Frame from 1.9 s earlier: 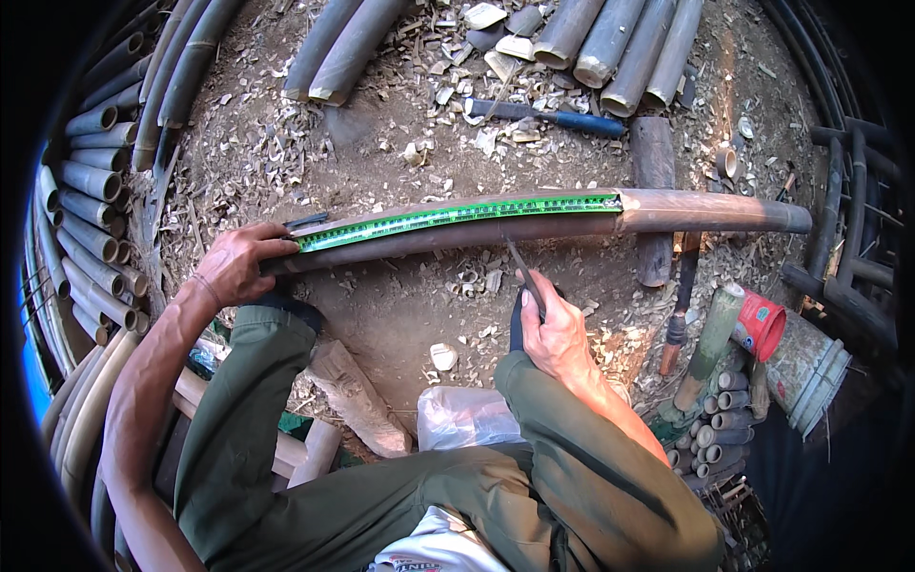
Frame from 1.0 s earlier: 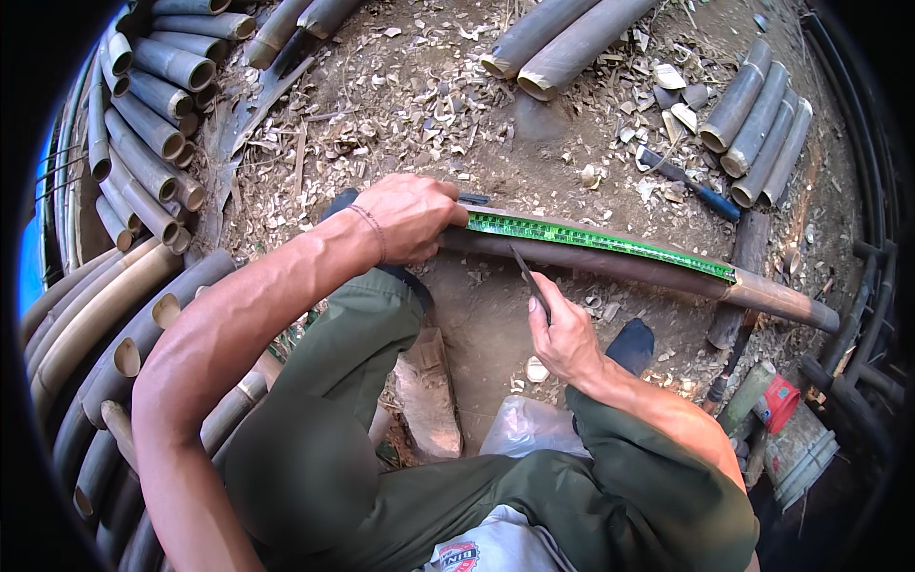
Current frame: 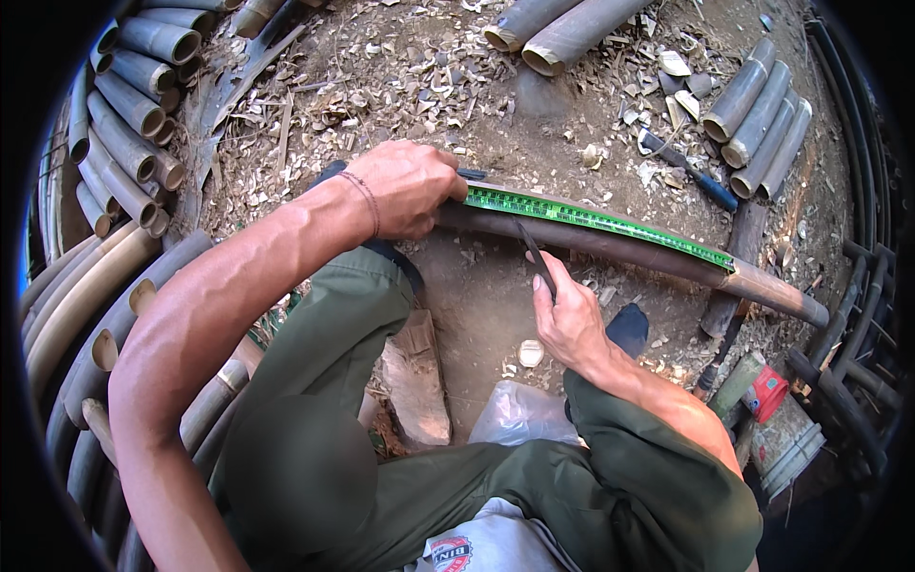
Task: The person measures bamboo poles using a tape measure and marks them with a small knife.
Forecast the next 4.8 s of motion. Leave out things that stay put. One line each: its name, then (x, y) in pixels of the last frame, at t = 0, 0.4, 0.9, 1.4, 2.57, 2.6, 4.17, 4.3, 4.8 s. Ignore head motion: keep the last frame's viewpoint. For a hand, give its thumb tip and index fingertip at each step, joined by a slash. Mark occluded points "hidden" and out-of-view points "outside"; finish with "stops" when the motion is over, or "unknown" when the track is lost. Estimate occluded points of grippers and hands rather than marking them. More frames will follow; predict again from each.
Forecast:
reddish-brown bamboo pole: (600, 242) (602, 244) (602, 241) (619, 249) (710, 267) (708, 266) (662, 185) stops
black tape measure with green blade: (466, 184) (460, 190) (465, 184) (466, 185) (453, 108) stops
small knife: (540, 265) (543, 282) (546, 261) (558, 298) hidden hidden hidden hidden hidden
left hand: (420, 211)/(450, 199) (414, 218)/(446, 203) (417, 211)/(452, 196) (422, 212)/(454, 196) (553, 248)/(568, 165) (568, 268)/(586, 183) (492, 56)/(458, 12) (342, 28)/(299, 2) (286, 6)/outside
right hand: (538, 285)/(536, 253) (543, 299)/(539, 268) (544, 281)/(541, 251) (567, 309)/(560, 291) (684, 321)/(723, 318) (683, 311)/(723, 307) (674, 346)/(713, 332) (672, 351)/(713, 337) (673, 357)/(715, 342)

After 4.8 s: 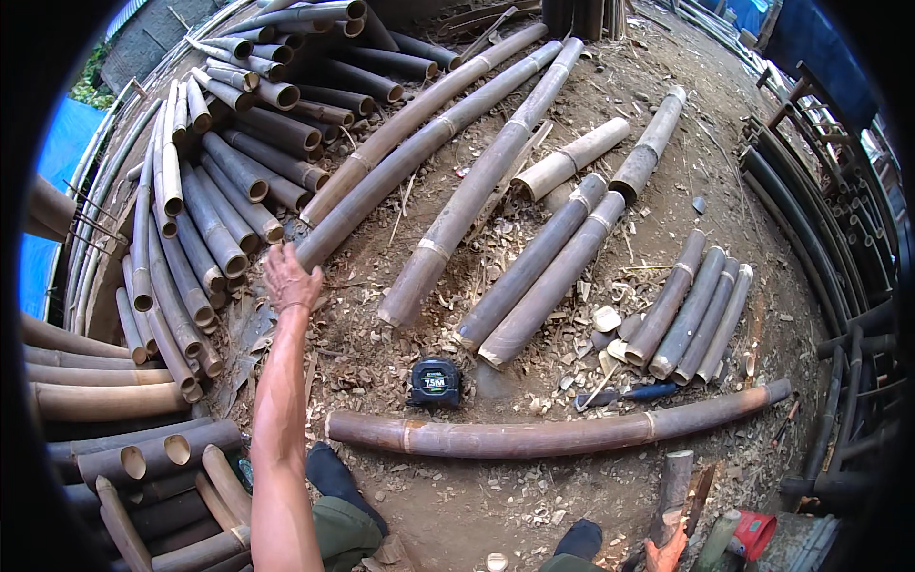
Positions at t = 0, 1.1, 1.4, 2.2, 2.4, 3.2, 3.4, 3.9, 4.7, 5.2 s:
brown bamboo pole with pale scuffs: (426, 140) (452, 138) (453, 145) (453, 148) (455, 145) (440, 253) (464, 320) (587, 314) (557, 430) (550, 426)
long grey bamboo pole: (483, 174) (483, 174) (483, 174) (489, 173) (504, 160) stops
left hand: (313, 266)/(289, 248) (372, 274)/(346, 239) (390, 273)/(356, 243) (454, 302)/(423, 267) (412, 283)/(391, 250) (364, 521)/(388, 494) outside outside/(326, 512) (471, 482)/(496, 438) (511, 472)/(532, 433)
right hand: (645, 543)/(685, 519) (642, 547)/(680, 524) (643, 548)/(682, 524) (642, 546)/(678, 523) (643, 547)/(680, 524) (650, 503)/(680, 474) (533, 410)/(504, 393) (662, 376)/(613, 336) (620, 447)/(598, 458) (654, 571)/(666, 562)

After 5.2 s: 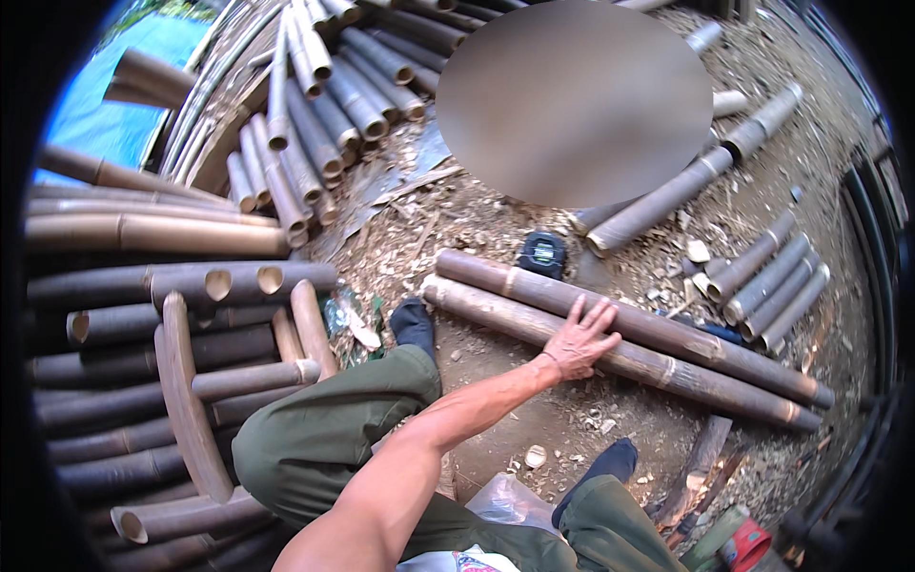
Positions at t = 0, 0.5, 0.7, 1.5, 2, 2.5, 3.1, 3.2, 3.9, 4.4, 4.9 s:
small knife: hidden hidden hidden hidden (632, 534) (679, 445) (591, 379) (576, 371) (559, 358) (547, 403) (562, 359)
brown bamboo pole with pale scuffs: (622, 357) (618, 379) stops
left hand: (585, 371)/(616, 335) (632, 348)/(633, 335) (637, 346)/(637, 338) (629, 343)/(640, 326) (560, 363)/(603, 311) (559, 350)/(588, 286) (503, 342)/(524, 269) stops
right hand: (660, 538)/(673, 533) (739, 484)/(751, 476) (782, 455)/(794, 445) (702, 533)/(711, 527) (621, 535)/(638, 522) (662, 456)/(684, 431) (587, 390)/(593, 366) (571, 383)/(577, 360) (553, 371)/(559, 350) (542, 407)/(546, 390) (558, 369)/(561, 352)

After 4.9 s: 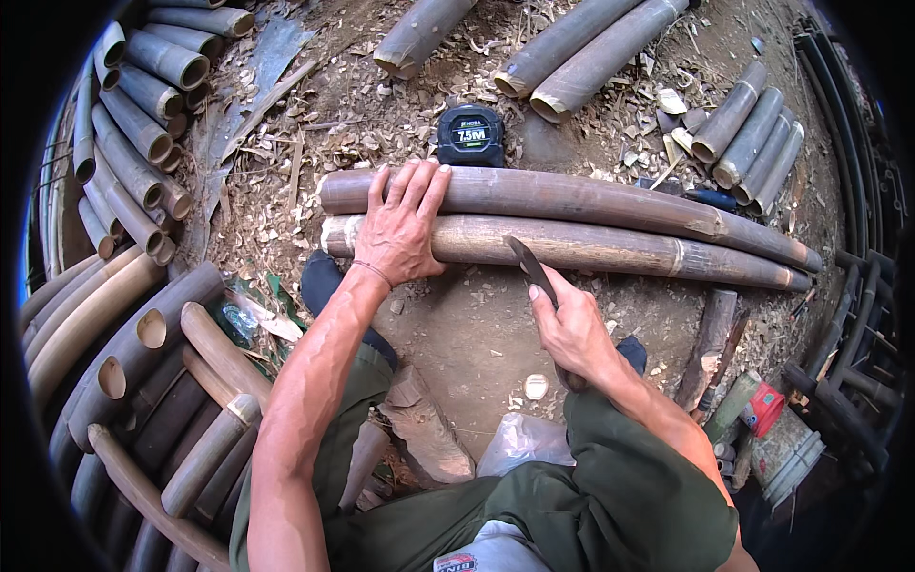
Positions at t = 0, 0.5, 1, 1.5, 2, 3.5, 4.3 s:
small knife: (536, 276) (658, 303) (641, 296) (639, 294) (649, 293) (697, 298) (750, 308)
left hand: (435, 262)/(445, 170) (431, 268)/(436, 171) (572, 276)/(605, 185) (571, 277)/(607, 186) (571, 274)/(604, 186) (554, 271)/(596, 181) (681, 298)/(712, 214)
right hand: (536, 292)/(530, 265) (649, 320)/(651, 282) (638, 307)/(637, 280) (637, 303)/(636, 278) (649, 302)/(644, 280) (694, 304)/(698, 279) (749, 314)/(751, 296)

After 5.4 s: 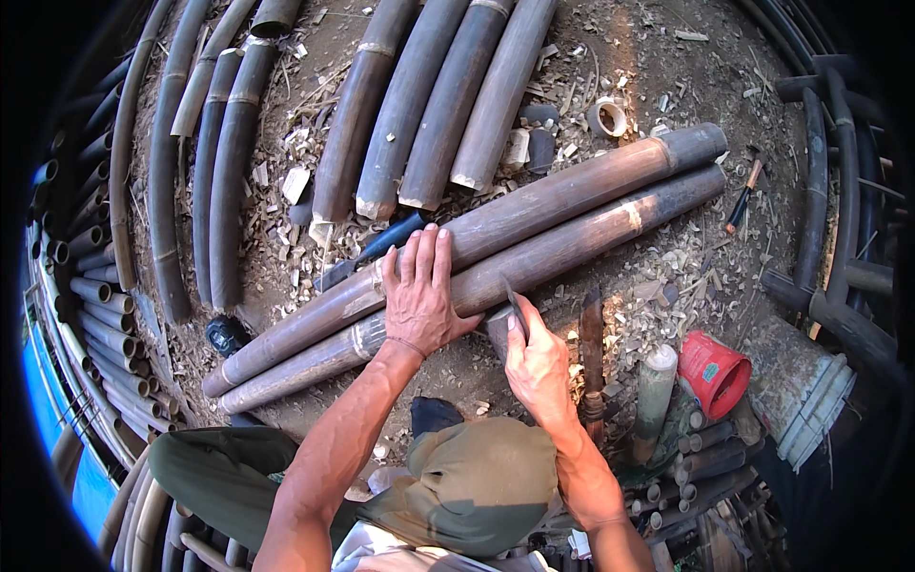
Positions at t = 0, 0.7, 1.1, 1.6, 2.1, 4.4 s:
small knife: (516, 310) (642, 296) (626, 242) (621, 240) (634, 318) hidden
brown bamboo pole with pale scuffs: (479, 286) (479, 286) (479, 286) (479, 286) (479, 286) (447, 263)
left hand: (474, 315)/(442, 231) (463, 313)/(432, 228) (446, 310)/(418, 229) (451, 317)/(416, 230) (444, 314)/(413, 231) (251, 433)/(227, 396)
right hand: (515, 321)/(516, 296) (637, 295)/(642, 272) (619, 257)/(624, 235) (616, 257)/(619, 238) (642, 310)/(644, 290) (384, 320)/(395, 298)

